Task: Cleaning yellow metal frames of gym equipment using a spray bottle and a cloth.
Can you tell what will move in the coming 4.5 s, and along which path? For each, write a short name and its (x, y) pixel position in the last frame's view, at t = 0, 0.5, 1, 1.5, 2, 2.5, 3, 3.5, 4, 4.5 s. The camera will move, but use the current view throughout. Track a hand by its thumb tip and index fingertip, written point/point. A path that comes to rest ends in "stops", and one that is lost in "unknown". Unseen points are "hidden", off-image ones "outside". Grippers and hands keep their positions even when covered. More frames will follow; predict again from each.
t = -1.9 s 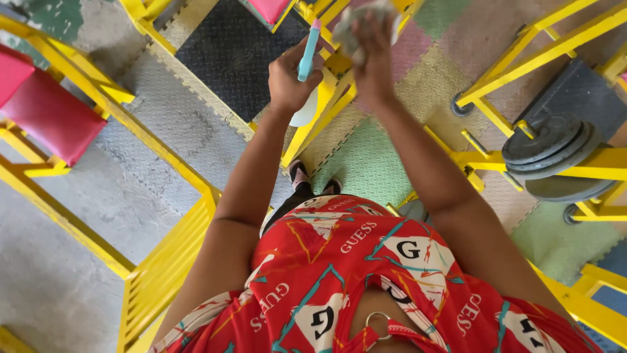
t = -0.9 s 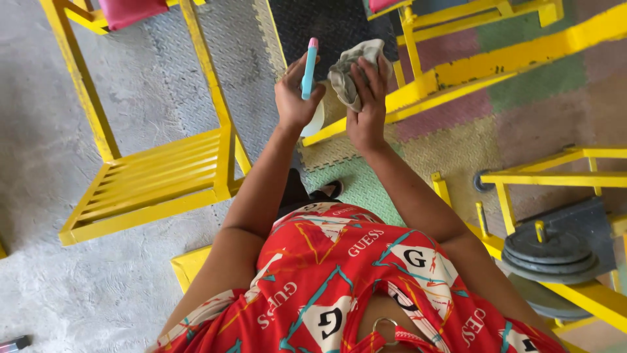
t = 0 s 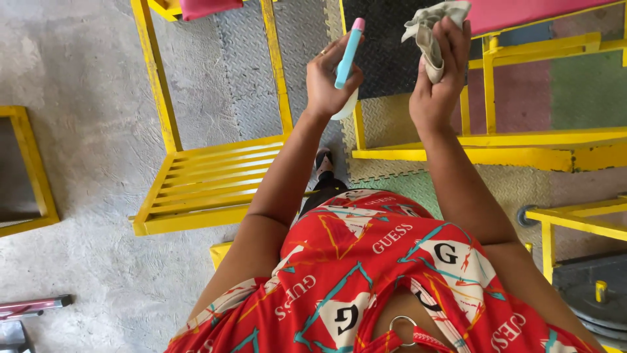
white spray bottle with blue trigger head: (343, 78) (384, 80) (428, 94) (443, 83) (427, 5) outside outside outside outside outside
grey cleaning cloth: (431, 31) (452, 32) (482, 53) (490, 50) outside outside outside outside outside outside
left hand: (354, 73)/(359, 34) (394, 71)/(399, 29) (437, 87)/(447, 47) (459, 76)/(463, 32) (438, 1)/outside outside outside outside outside outside
right hand: (425, 54)/(435, 24) (444, 55)/(457, 22) (469, 76)/(484, 47) (477, 77)/(494, 48) (467, 8)/outside outside outside outside outside outside

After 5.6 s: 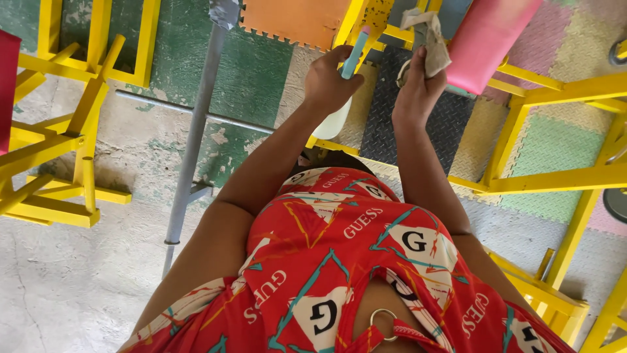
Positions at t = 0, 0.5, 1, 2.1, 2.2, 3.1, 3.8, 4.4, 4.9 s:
white spray bottle with blue trigger head: (345, 80) (335, 82) (344, 79) (336, 60) (335, 50) (320, 28) (310, 32) outside (358, 4)
grey cleaning cloth: (426, 41) (364, 13) hidden (390, 58) (406, 28) outside outside outside outside
left hand: (359, 78)/(351, 51) (348, 75)/(339, 45) (356, 72)/(349, 37) (343, 55)/(346, 25) (345, 47)/(351, 15) (333, 24)/outside (325, 26)/outside outside (371, 5)/outside
right hand: (423, 49)/(420, 45) (371, 22)/outside unknown

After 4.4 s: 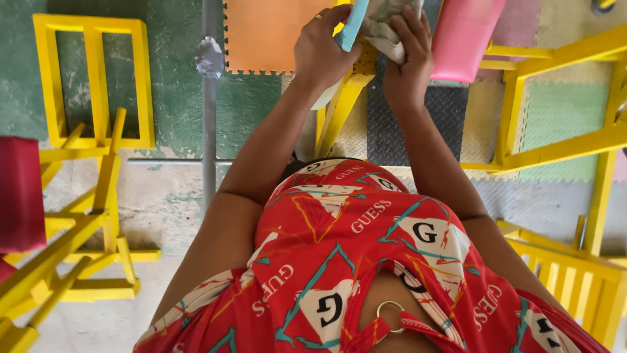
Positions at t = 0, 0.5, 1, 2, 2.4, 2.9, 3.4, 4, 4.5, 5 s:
white spray bottle with blue trigger head: (343, 44) (345, 48) (319, 34) outside outside (315, 3) (325, 37) (325, 78) (329, 99) (325, 103)
grey cleaning cloth: (388, 27) (385, 23) outside outside outside (351, 19) (394, 17) (356, 12) (394, 45) (365, 97)
left hand: (353, 43)/(349, 10) (358, 46)/(348, 29) (329, 36)/(326, 2) outside outside outside (338, 34)/(344, 0) (338, 72)/(338, 40) (336, 92)/(335, 63) (335, 97)/(334, 70)
right hand: (393, 47)/(396, 18) (386, 44)/(392, 19) (363, 26)/outside (360, 7)/outside outside (351, 62)/(345, 19) (376, 37)/(378, 21) (365, 38)/outside (385, 61)/(377, 49) (369, 81)/(359, 77)

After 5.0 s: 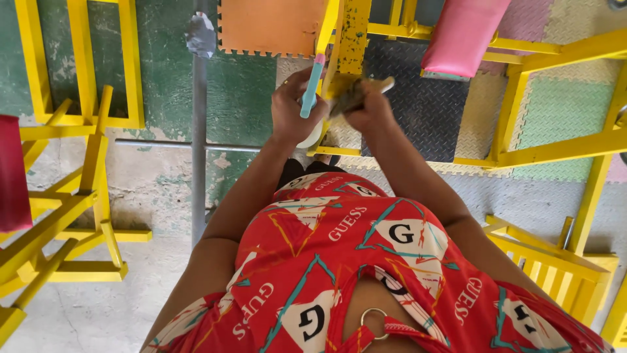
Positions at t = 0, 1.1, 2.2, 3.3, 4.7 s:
white spray bottle with blue trigger head: (309, 104) (311, 80) (313, 100) (313, 58) outside
grey cleaning cloth: (357, 93) (350, 99) (345, 14) (346, 9) outside
left hand: (320, 99)/(319, 69) (321, 82)/(333, 48) (325, 98)/(328, 64) (323, 50)/(325, 14) outside
right hand: (361, 77)/(351, 71) (356, 77)/(342, 65) (343, 52)/(348, 14) (340, 58)/(347, 9) outside

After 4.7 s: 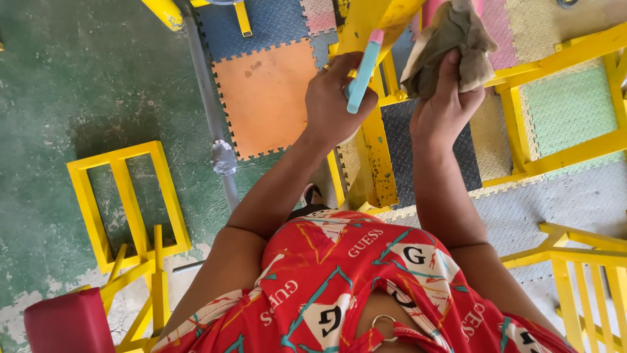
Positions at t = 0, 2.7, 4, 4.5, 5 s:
white spray bottle with blue trigger head: (356, 98) (373, 91) (339, 78) (339, 89) (327, 90)
grey cleaning cloth: (449, 49) (394, 33) (373, 37) outside (365, 5)
left hand: (364, 90)/(366, 58) (392, 72)/(373, 52) (372, 46)/(351, 6) (356, 45)/(342, 13) (350, 63)/(336, 38)
right hand: (454, 56)/(457, 43) (385, 30)/(384, 31) (378, 51)/(382, 28) (364, 24)/outside (366, 41)/(349, 17)

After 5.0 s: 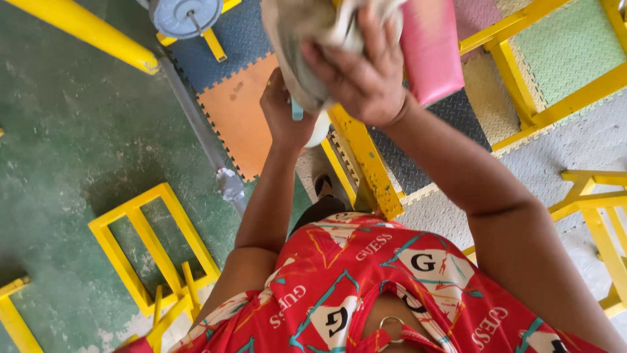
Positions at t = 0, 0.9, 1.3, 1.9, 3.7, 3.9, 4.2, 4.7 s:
white spray bottle with blue trigger head: (306, 120) (314, 129) (289, 106) (278, 78) (279, 91) (276, 92) (270, 85) (266, 66)
grey cleaning cloth: (318, 39) (312, 61) (310, 68) (352, 61) hidden (308, 38) (375, 48) (346, 22)
left hand: (322, 87)/(302, 68) (318, 98)/(304, 98) (300, 87)/(289, 60) (293, 73)/(290, 36) (300, 87)/(305, 46) (300, 86)/(304, 37) (291, 80)/(295, 30) (285, 63)/(286, 15)

